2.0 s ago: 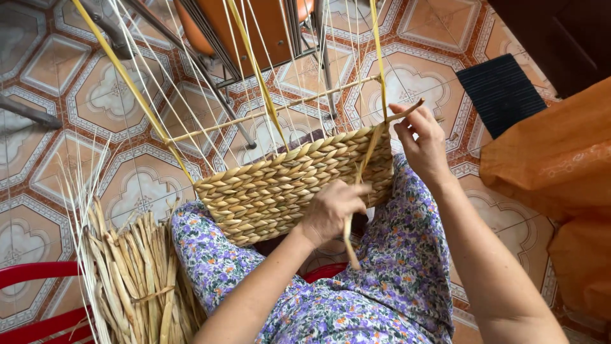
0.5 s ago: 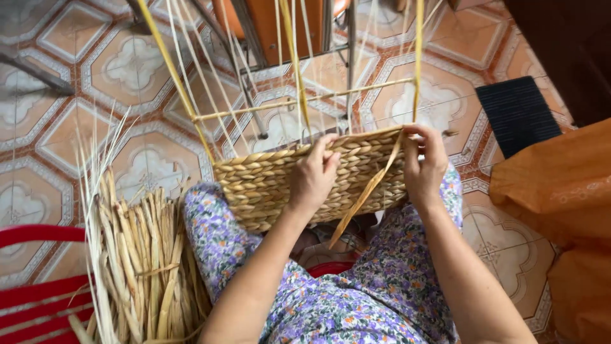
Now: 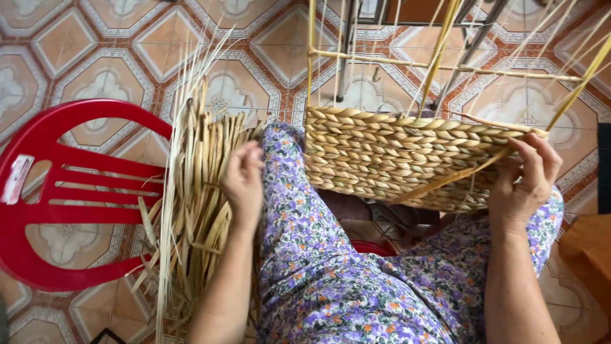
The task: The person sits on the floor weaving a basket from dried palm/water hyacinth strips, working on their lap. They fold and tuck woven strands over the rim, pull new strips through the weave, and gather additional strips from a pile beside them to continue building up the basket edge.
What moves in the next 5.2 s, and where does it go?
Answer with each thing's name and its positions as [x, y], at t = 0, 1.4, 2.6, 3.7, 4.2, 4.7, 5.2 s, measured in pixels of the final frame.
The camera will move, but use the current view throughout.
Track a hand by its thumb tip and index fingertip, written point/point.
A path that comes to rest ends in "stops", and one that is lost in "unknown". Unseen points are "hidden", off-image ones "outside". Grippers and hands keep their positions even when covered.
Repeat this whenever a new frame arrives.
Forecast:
partly woven basket on yellow frame: [412, 156] [404, 166] [402, 159] [402, 161] [400, 162] [404, 161] [409, 162]
short golden dried hyacinth strip: [453, 177] [473, 189] hidden [481, 140] [404, 142] [501, 107] [469, 120]
long pale dried hyacinth strip: hidden [386, 134] [371, 173] [425, 191] [375, 167] [394, 115] [417, 134]
left hand: [254, 153]/[255, 146] [559, 138]/[567, 127] [488, 156]/[511, 135] [477, 128]/[473, 121] [480, 162]/[488, 136] [504, 136]/[489, 134] [516, 92]/[529, 115]
right hand: [517, 162]/[511, 149] [548, 145]/[563, 127] [563, 121]/[561, 121] [517, 137]/[513, 127] [543, 125]/[543, 120] [505, 128]/[512, 124] [506, 126]/[508, 123]

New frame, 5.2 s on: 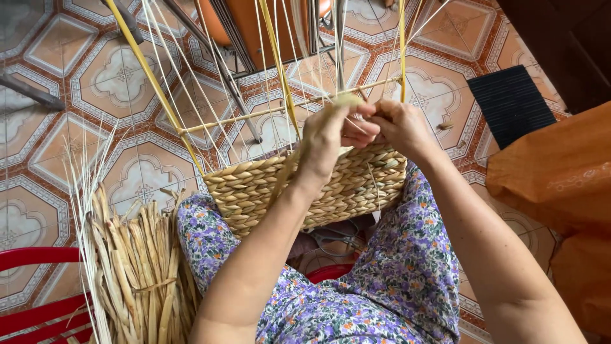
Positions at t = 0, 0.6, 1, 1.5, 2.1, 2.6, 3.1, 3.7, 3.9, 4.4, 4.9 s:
short golden dried hyacinth strip: [339, 126] [319, 148] [307, 161] [342, 113] [303, 127] [345, 112] [313, 139] [282, 147] hidden hidden hidden
long pale dried hyacinth strip: [291, 162] [266, 168] [260, 168] [258, 179] [315, 176] [317, 173] [319, 169] [264, 178] [258, 150] [301, 97] [252, 119]
left hand: [345, 101]/[368, 112] [343, 130]/[341, 126] [334, 143]/[345, 131] [337, 132]/[339, 132] [318, 134]/[314, 129] [355, 139]/[348, 116] [318, 130]/[316, 146] [332, 138]/[334, 131] [329, 137]/[325, 135] [344, 109]/[336, 113] [336, 131]/[325, 107]
right hand: [370, 119]/[371, 115] [362, 125]/[363, 120] [374, 113]/[374, 112] [353, 125]/[355, 121] [349, 128]/[346, 121] [361, 121]/[362, 118] [356, 119]/[357, 116] [359, 119]/[359, 114] [340, 138]/[339, 124] [348, 124]/[351, 120] [344, 127]/[339, 129]

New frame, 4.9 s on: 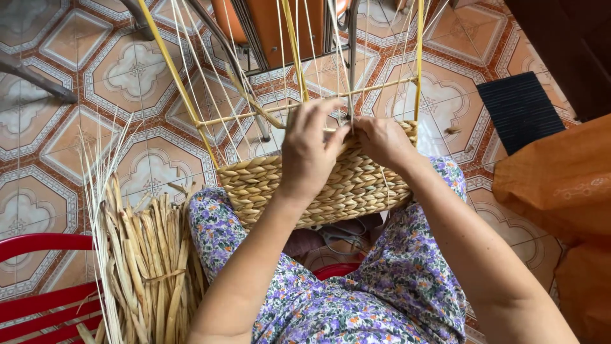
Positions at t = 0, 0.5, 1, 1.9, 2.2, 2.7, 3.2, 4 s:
short golden dried hyacinth strip: hidden [354, 117] [320, 110] [323, 147] [319, 147] [317, 155] [316, 162] hidden
long pale dried hyacinth strip: [265, 115] [273, 128] [270, 124] [240, 143] [310, 171] [279, 62] [246, 96] [263, 171]
left hand: [350, 129]/[340, 104] [338, 162]/[336, 132] [345, 131]/[333, 129] [324, 168]/[306, 155] [306, 172]/[303, 164] [325, 149]/[325, 142] [279, 111]/[294, 89] [323, 163]/[308, 147]
right hand: [356, 127]/[351, 128] [354, 119]/[357, 115] [345, 128]/[348, 123] [341, 127]/[344, 123] [352, 128]/[347, 120] [334, 133]/[336, 126] [331, 130]/[330, 127] [336, 124]/[337, 119]

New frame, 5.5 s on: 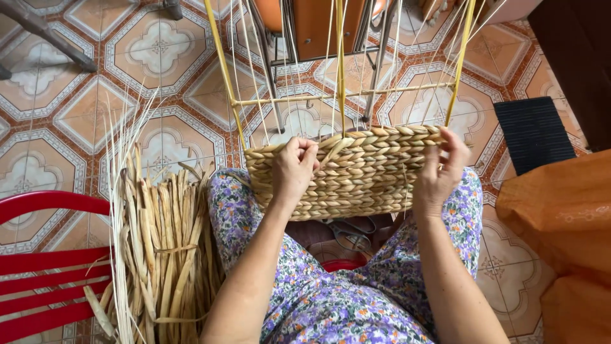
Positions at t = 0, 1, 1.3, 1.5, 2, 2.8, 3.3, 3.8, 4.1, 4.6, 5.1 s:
partly woven basket on yellow frame: [346, 172] [354, 172] [350, 176] [353, 175] [360, 170] [358, 174] [357, 172] [356, 168] [356, 169] [357, 175] [354, 174]
long pale dried hyacinth strip: [327, 158] [313, 172] [317, 171] [318, 175] [322, 171] [320, 171] [316, 174] hidden hidden hidden hidden
long tan dried hyacinth strip: hidden hidden hidden hidden hidden [151, 210] [52, 145] [251, 190] [252, 197] [260, 203] [248, 199]
left hand: [314, 144]/[314, 146] [256, 168]/[253, 158] [256, 168]/[255, 161] [257, 170]/[258, 166] [268, 171]/[255, 159] [180, 168]/[177, 167] outside [348, 138]/[343, 135] [347, 133]/[341, 132] [350, 140]/[347, 138] [326, 167]/[327, 155]
right hand: [430, 145]/[432, 133] [443, 156]/[452, 136] [443, 165]/[454, 144] [443, 165]/[453, 146] [441, 165]/[452, 139] [441, 163]/[455, 141] [449, 155]/[455, 141] [361, 131]/[363, 121] [361, 130]/[364, 122] [365, 132]/[364, 124] [360, 133]/[358, 121]

